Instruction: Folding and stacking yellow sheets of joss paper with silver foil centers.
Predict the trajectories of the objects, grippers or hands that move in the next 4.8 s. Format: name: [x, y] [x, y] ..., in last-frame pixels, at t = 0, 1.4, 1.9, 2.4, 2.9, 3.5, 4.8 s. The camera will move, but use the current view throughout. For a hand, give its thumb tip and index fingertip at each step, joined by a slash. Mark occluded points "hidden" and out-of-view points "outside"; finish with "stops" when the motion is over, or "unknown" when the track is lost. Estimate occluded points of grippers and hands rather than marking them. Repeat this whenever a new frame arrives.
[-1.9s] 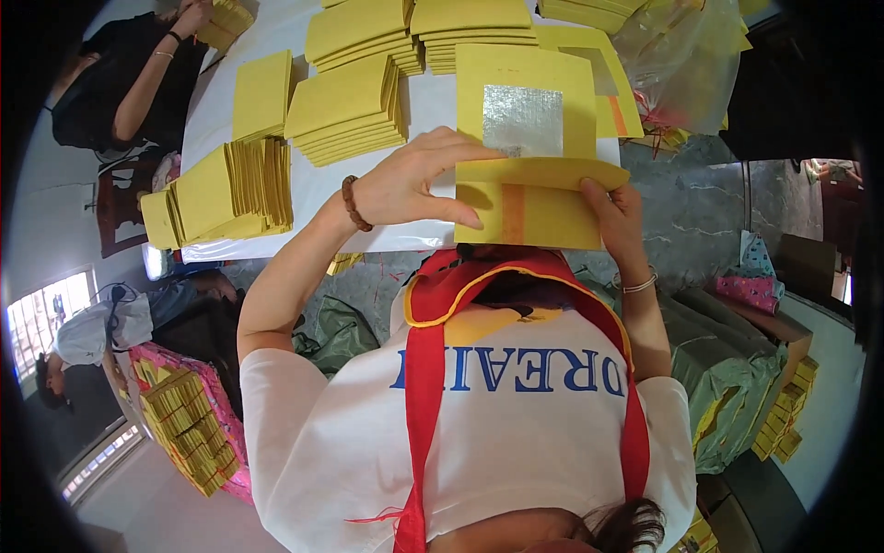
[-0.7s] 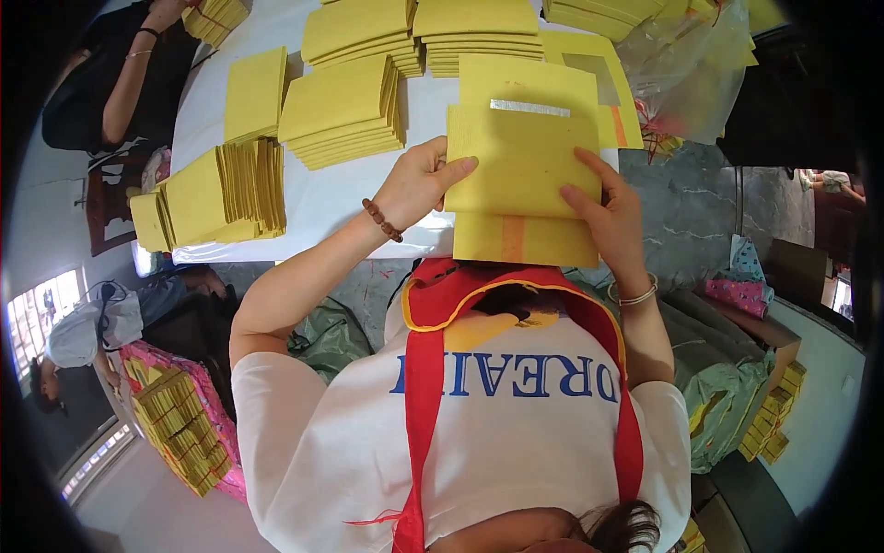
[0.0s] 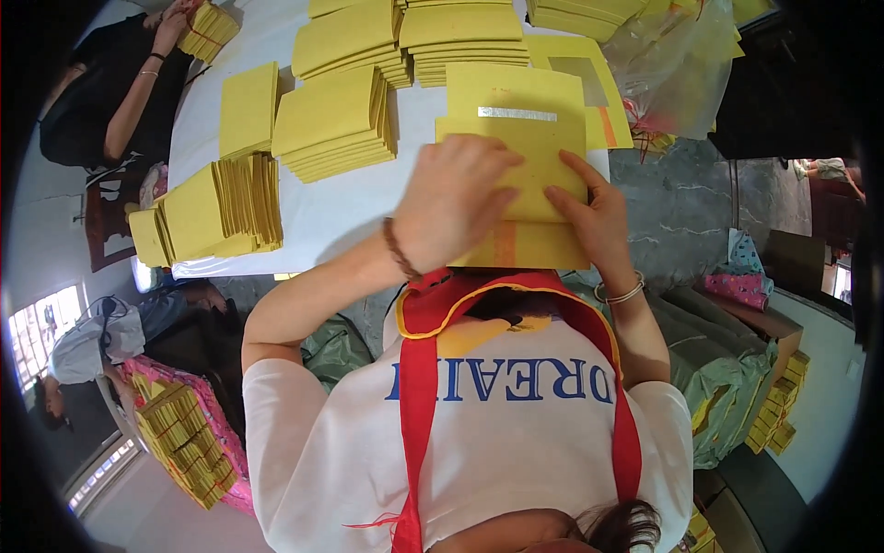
yellow joss paper packet with silver foil: [517, 169] [514, 159] [446, 118] [332, 102] [341, 113] [331, 110] [324, 110]
left hand: [507, 191]/[502, 153] [506, 221]/[531, 188] [389, 137]/[428, 101] [304, 132]/[327, 99] [333, 164]/[340, 121] [327, 156]/[329, 105] [477, 230]/[475, 226]
right hand: [550, 193]/[558, 158] [546, 248]/[546, 215] [619, 220]/[619, 185] [599, 219]/[590, 201] [593, 214]/[584, 200] [584, 215]/[578, 202] [603, 201]/[576, 191]

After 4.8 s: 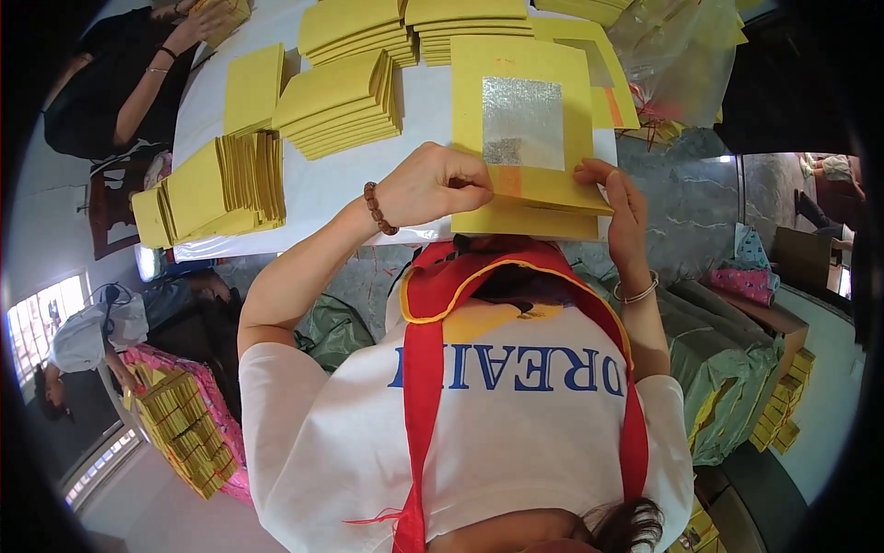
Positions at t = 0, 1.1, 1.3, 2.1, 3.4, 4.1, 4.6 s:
left hand: [483, 198]/[481, 196] [470, 194]/[492, 167] [465, 177]/[494, 148] [480, 151]/[480, 146] [528, 171]/[537, 133] [506, 184]/[523, 145] [502, 184]/[519, 139]
right hand: [611, 173]/[583, 164] [575, 189]/[579, 173] [580, 192]/[584, 169] [572, 170]/[583, 137] [565, 167]/[570, 142] [513, 227]/[524, 181] [513, 243]/[524, 187]

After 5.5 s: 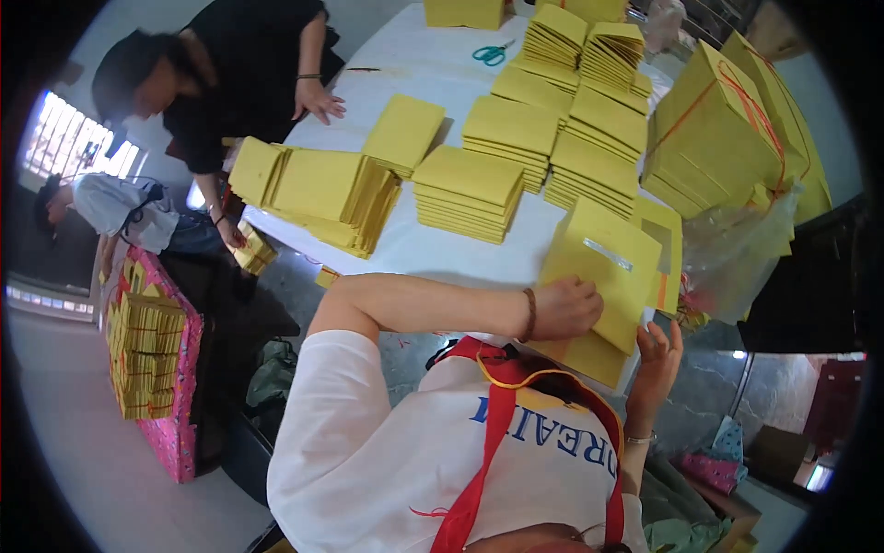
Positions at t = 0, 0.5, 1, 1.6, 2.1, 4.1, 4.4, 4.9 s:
yellow joss paper packet with silver foil: [602, 288] [500, 173] [476, 169] [477, 174] [476, 172] [476, 173] [474, 178] [474, 183]
left hand: [577, 321]/[599, 302] [462, 183]/[491, 165] [442, 176]/[466, 162] [453, 200]/[466, 174] [468, 214]/[479, 168] [464, 207]/[479, 181] [465, 217]/[478, 188] [454, 184]/[452, 164]
right hand: [673, 349]/[671, 323] [653, 334]/[650, 317] [639, 334]/[636, 318] [628, 334]/[627, 319] [626, 332]/[625, 317] [617, 331]/[618, 315] [611, 291]/[605, 270] [490, 225]/[483, 208]

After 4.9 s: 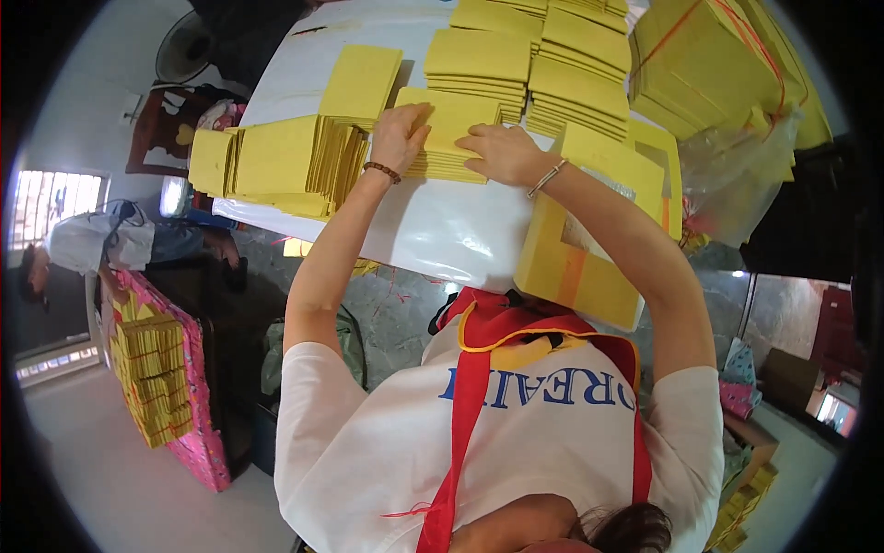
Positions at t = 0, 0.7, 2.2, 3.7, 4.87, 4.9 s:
stack of folded yellow joss paper: [447, 137] [445, 140] [444, 182] outside outside outside
left hand: [426, 126]/[420, 105] [418, 130]/[410, 133] [433, 221]/[423, 177] outside outside outside
right hand: [473, 164]/[462, 146] [482, 175]/[468, 156] [481, 199]/[434, 136] [624, 48]/[626, 34] [644, 221]/[655, 203] [645, 223]/[654, 204]

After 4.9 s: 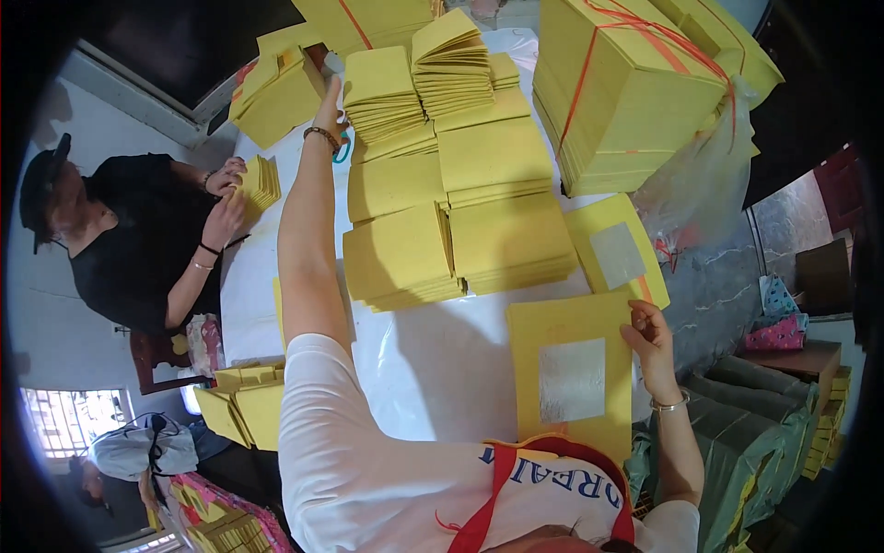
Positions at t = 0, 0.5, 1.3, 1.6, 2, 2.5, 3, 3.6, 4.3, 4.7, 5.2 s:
stack of flat silver-foil joss paper sheets: [572, 382] [572, 382] [555, 357] [555, 358] [564, 371] stops
yellow joss paper packet with silver foil: [572, 382] [572, 382] [551, 346] [549, 345] [555, 348] [563, 369] [564, 369] [566, 372] [565, 369] stops
left hand: [334, 77]/[337, 95] [422, 289]/[435, 274] [495, 365]/[503, 346] [493, 363]/[499, 344] [478, 370]/[482, 351] [541, 456]/[547, 431] [535, 456]/[545, 434] [532, 449]/[539, 439] [527, 436]/[527, 432] [524, 423]/[523, 422] [526, 427]/[525, 423]
right hand: [623, 331]/[627, 304] [644, 327]/[637, 299] [612, 347]/[594, 323] [616, 352]/[597, 321] [644, 344]/[624, 320] [630, 386]/[603, 384] [637, 372]/[604, 379] [639, 374]/[604, 379] [641, 372]/[602, 369] [607, 399]/[602, 371] [607, 393]/[600, 372]

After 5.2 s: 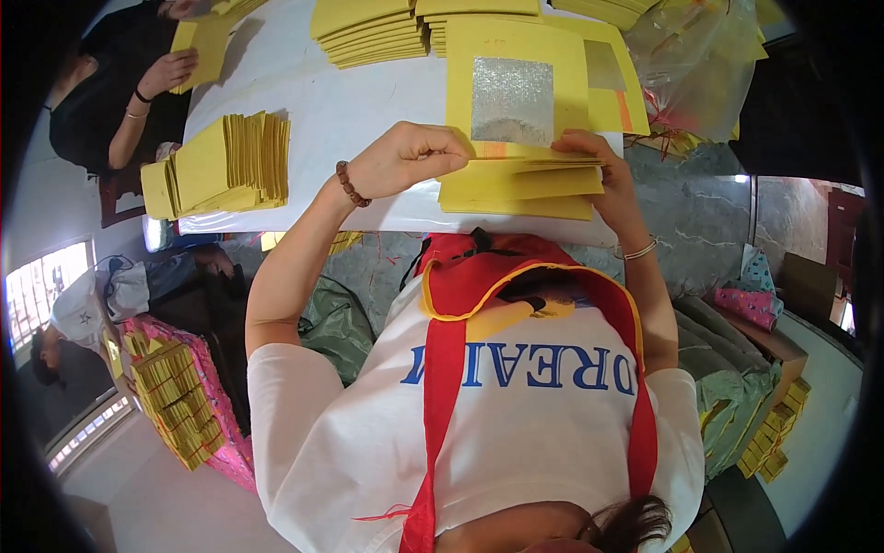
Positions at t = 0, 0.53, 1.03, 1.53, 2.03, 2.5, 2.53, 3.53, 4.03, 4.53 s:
left hand: [458, 163]/[460, 168] [479, 170]/[498, 149] [471, 221]/[509, 176] [473, 184]/[477, 176] [477, 164]/[478, 159] [478, 160]/[480, 158] [478, 160]/[479, 160] [494, 193]/[518, 158] [491, 214]/[517, 174] [491, 201]/[502, 177]
right hand: [567, 180]/[560, 142] [563, 165]/[563, 138] [573, 160]/[564, 139] [584, 158]/[570, 135] [581, 150]/[569, 136] [568, 167]/[565, 132] [568, 168]/[565, 132] [572, 163]/[565, 139] [578, 155]/[565, 135] [578, 157]/[570, 129]

